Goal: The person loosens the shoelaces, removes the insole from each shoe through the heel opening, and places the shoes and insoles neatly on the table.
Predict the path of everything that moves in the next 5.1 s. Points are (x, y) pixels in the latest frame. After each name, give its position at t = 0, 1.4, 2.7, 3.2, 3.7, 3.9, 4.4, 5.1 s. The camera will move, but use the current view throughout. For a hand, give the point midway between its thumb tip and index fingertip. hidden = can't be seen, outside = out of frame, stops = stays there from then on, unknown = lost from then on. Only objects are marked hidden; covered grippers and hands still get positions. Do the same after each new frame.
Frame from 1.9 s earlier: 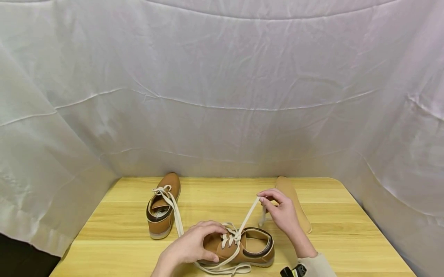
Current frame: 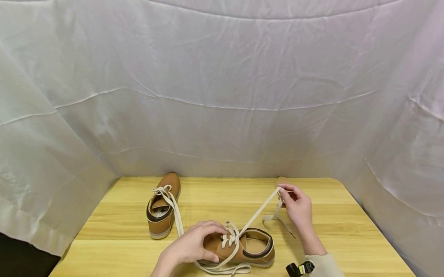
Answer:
cream flat shoelace: (246, 226) (237, 236) (234, 239) stops
right hand: (279, 187) (253, 212) (235, 235) (236, 235) (237, 237) (238, 236) (235, 235) (237, 240)

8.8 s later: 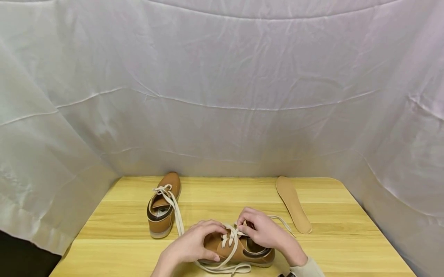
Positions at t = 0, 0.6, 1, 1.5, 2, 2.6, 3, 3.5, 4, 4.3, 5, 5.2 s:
right hand: (239, 227) (236, 232) (238, 229) (241, 226) (236, 231) (240, 228) (243, 225) (239, 225) (236, 231) (238, 228) (243, 219) (241, 219)

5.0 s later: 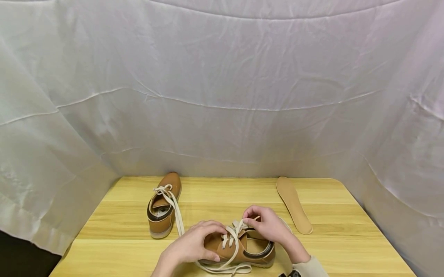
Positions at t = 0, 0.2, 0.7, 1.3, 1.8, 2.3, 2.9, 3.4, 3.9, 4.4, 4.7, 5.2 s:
right hand: (244, 220) (241, 219) (239, 227) (244, 216) (244, 219) (241, 226) (247, 211) (250, 215) (247, 219) (247, 226) (248, 227) (255, 218)

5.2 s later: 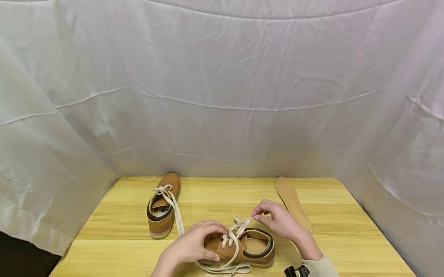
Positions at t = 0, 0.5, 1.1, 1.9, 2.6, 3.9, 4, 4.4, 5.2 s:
right hand: (254, 218) (261, 203) (260, 218) (245, 223) (250, 223) (264, 213) (265, 217) (262, 221) (243, 225)

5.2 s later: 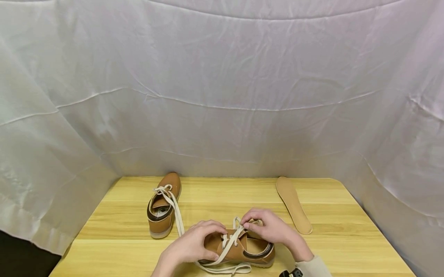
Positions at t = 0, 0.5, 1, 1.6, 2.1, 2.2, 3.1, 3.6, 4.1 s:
right hand: (243, 225) (242, 228) (245, 229) (256, 218) (264, 219) (264, 221) (246, 223) (241, 230) (243, 234)

